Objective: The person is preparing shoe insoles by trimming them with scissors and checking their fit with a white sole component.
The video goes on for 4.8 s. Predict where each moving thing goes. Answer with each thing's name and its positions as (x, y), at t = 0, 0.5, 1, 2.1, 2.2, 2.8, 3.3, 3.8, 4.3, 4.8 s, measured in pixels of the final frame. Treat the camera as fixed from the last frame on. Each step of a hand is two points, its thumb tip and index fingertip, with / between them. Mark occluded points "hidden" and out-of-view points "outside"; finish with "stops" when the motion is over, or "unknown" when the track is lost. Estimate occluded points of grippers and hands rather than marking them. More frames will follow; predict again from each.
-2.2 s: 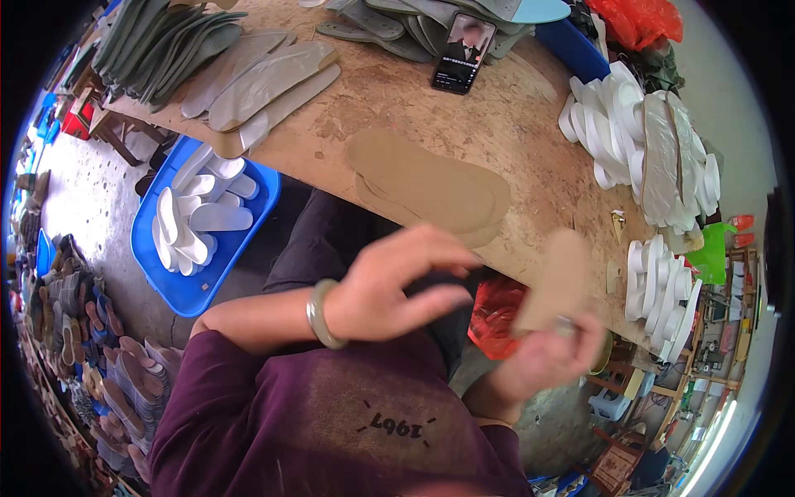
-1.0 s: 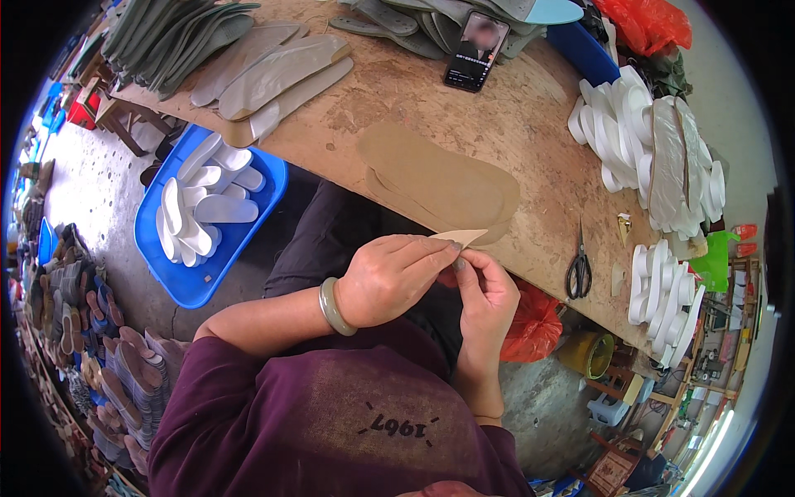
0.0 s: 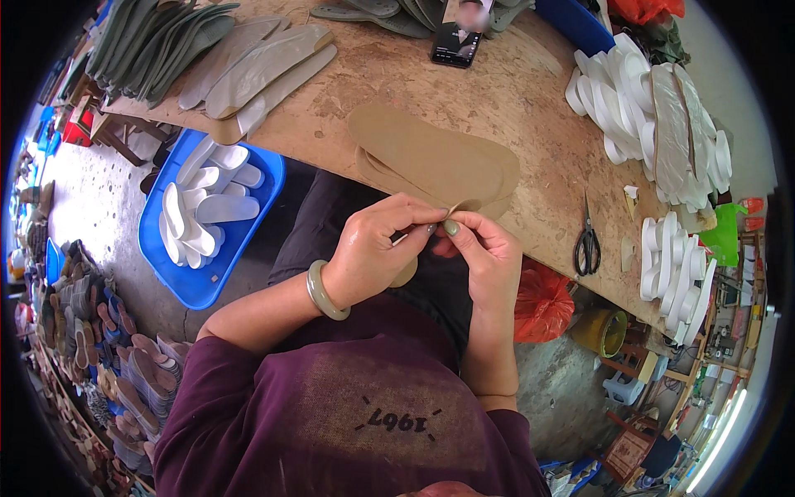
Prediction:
tan adhesive insole: (437, 226) (434, 227) (431, 235) (426, 241) (426, 242) (425, 242) stops
left hand: (424, 231)/(440, 214) (429, 229)/(439, 216) (424, 233)/(426, 226) (420, 223)/(424, 218) (420, 225)/(425, 219) (425, 233)/(430, 225) (422, 227)/(426, 222) stops
right hand: (452, 223)/(443, 220) (448, 228)/(445, 225) (439, 236)/(443, 233) (442, 229)/(440, 224) (443, 229)/(440, 224) (445, 232)/(442, 228) (442, 232)/(438, 228) (441, 233)/(441, 230) stops

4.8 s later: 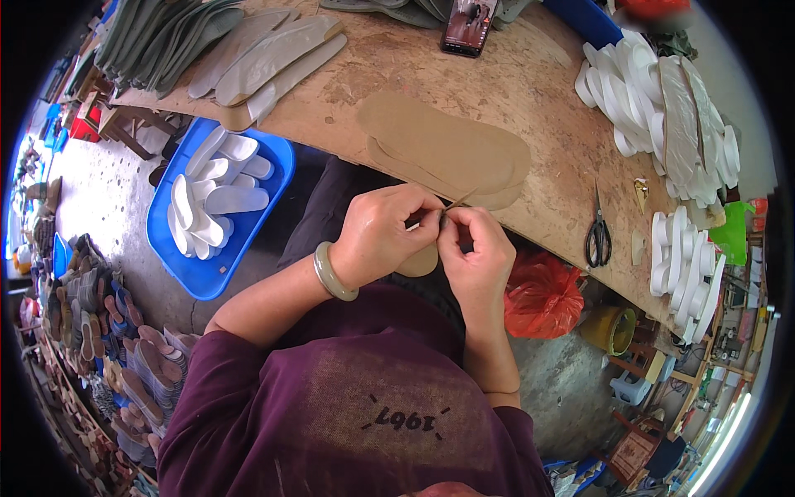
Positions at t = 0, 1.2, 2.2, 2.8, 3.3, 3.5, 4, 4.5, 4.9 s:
tan adhesive insole: (431, 234) (461, 225) (566, 177) (482, 182) (458, 184) stops
brown insole backing paper: hidden (453, 216) (370, 131) (270, 89) (533, 68) (480, 93) (396, 122) (426, 121) (426, 121)
white dimpled shoe sole: hidden hidden hidden hidden hidden hidden (719, 321) (704, 333) (736, 315)
left hand: (432, 215)/(436, 207) (446, 220)/(447, 214) (225, 121)/(248, 101) (177, 61)/(205, 36) outside/(489, 3) (398, 64)/(407, 58) (319, 105)/(312, 78) (480, 167)/(496, 151) (666, 414)/(680, 417)
right hand: (448, 221)/(454, 216) (457, 233)/(456, 230) (635, 205)/(629, 172) (468, 177)/(484, 144) (572, 175)/(532, 121) (567, 156)/(559, 139) (643, 207)/(665, 200) (690, 329)/(700, 330) (709, 335)/(709, 325)

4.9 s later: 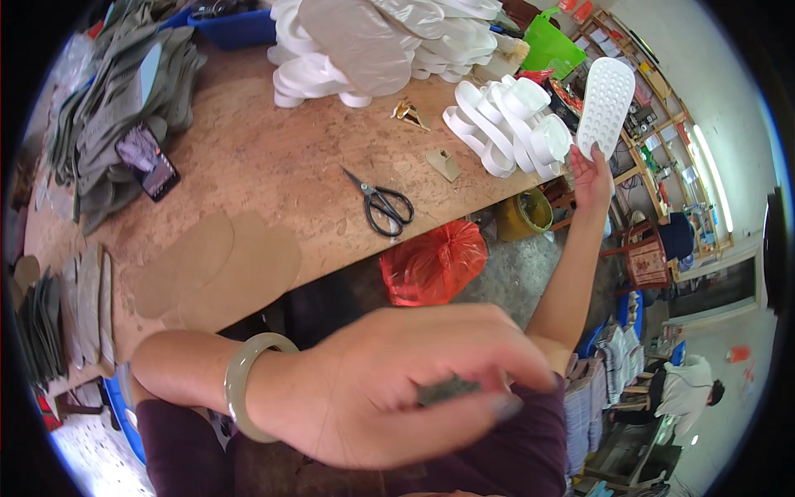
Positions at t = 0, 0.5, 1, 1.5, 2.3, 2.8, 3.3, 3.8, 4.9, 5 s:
white dimpled shoe sole: (605, 107) (316, 170) (187, 280) (269, 132) (269, 148) stops
white dimpled shoe sole: hidden hidden hidden hidden (541, 133) (578, 138) (219, 242) (238, 349) (222, 167) (191, 185)
left hand: (485, 400)/(532, 379) outside (221, 357)/(190, 307) (183, 326)/(165, 307) (178, 309)/(164, 287) (178, 308)/(167, 289) (221, 326)/(201, 260) (230, 361)/(231, 315) (194, 337)/(171, 305) (181, 345)/(158, 287)
right hand: (595, 149)/(588, 140) (346, 262)/(329, 221) (232, 355)/(224, 308) (321, 188)/(335, 166) (458, 127)/(492, 108) (565, 136)/(589, 138) (323, 296)/(308, 234) (298, 295)/(293, 249) (278, 157)/(267, 150) (254, 183)/(247, 164)

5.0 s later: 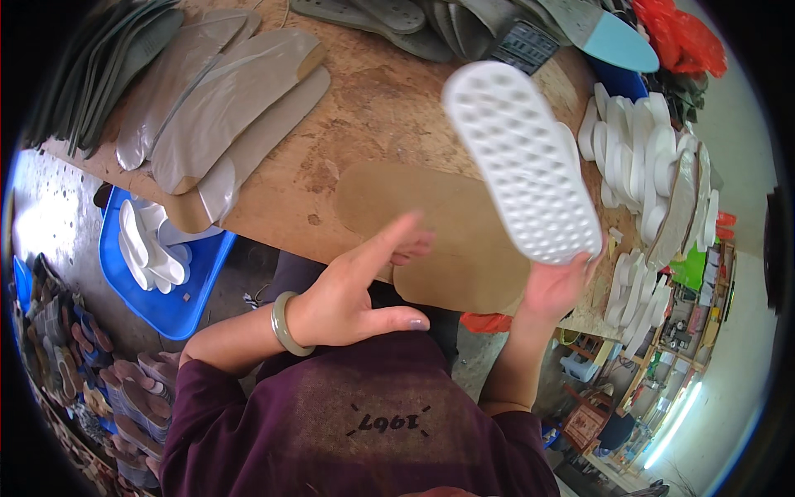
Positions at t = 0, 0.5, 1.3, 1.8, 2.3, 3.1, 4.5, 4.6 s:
white dimpled shoe sole: (524, 162) (306, 220) (384, 116) stops
black-handled scissors: (568, 292) (568, 292) (568, 292) (561, 290) (445, 274) (469, 256) (431, 291) (448, 299)
left hand: (422, 330)/(425, 231) (285, 230)/(323, 183) (416, 307)/(428, 258) (369, 271)/(368, 227) (355, 287)/(359, 247) unknown
right hand: (585, 259)/(584, 227) (425, 312)/(444, 289) (516, 279)/(530, 263) (552, 307)/(567, 290) (446, 296)/(450, 267) (464, 274)/(471, 245) (462, 308)/(468, 286) (452, 317)/(458, 296)

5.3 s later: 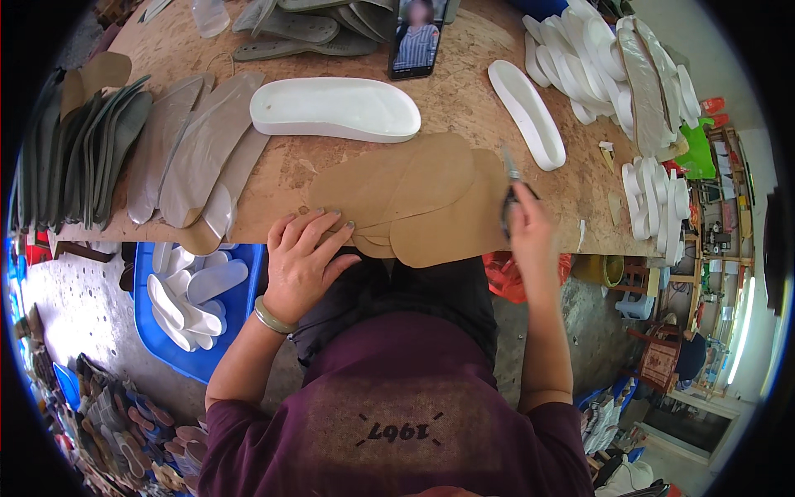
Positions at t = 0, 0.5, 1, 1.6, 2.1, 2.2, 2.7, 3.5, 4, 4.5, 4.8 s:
white dimpled shoe sole: (335, 109) (335, 109) (321, 105) (313, 110) (380, 174) (396, 202) (394, 298) (417, 186) (413, 183) (408, 184) (405, 174)
black-handled scissors: (514, 189) (512, 132) (524, 147) stops
left hand: (351, 260)/(348, 229) (348, 265)/(346, 233) (339, 248)/(333, 217) (270, 140)/(234, 119) (308, 211)/(296, 168) (320, 238)/(314, 191) (350, 298)/(328, 275) (331, 249)/(317, 230) (330, 249)/(317, 229) (332, 251)/(315, 231) (392, 219)/(391, 150)
right hand: (505, 209)/(504, 185) (506, 145)/(505, 123) (396, 136)/(391, 109) (383, 113)/(387, 89) (485, 167)/(471, 143) (503, 194)/(478, 164) (516, 300)/(484, 213) (491, 136)/(474, 129) (487, 137)/(472, 129) (483, 139)/(470, 131) (463, 138)/(451, 127)

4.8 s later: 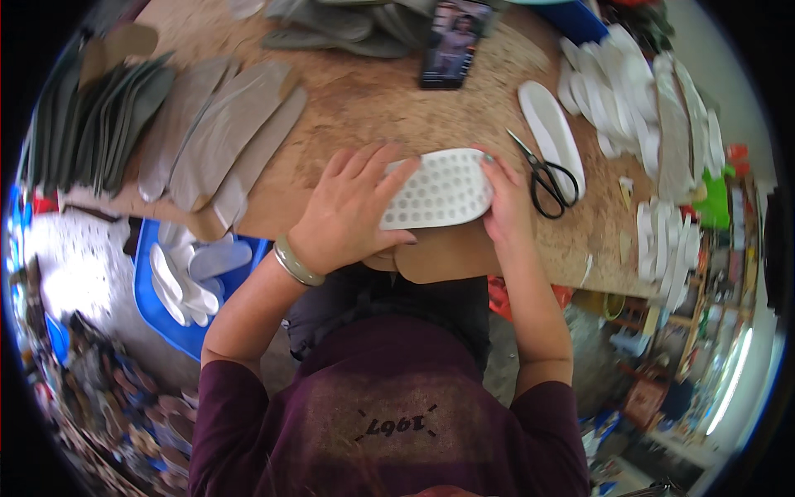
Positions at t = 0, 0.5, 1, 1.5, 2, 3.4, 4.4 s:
white dimpled shoe sole: (422, 190) (420, 183) (419, 186) (410, 163) (322, 99) (436, 197) (422, 184)
left hand: (403, 233)/(412, 165) (387, 224)/(411, 169) (384, 227)/(409, 172) (372, 221)/(377, 151) (327, 186)/(286, 110) (344, 264)/(323, 240) (385, 230)/(402, 174)
right hand: (485, 159)/(475, 145) (497, 193)/(497, 174) (487, 205)/(493, 187) (489, 204)/(492, 189) (491, 208)/(493, 195) (502, 170)/(492, 154) (473, 162)/(466, 141)

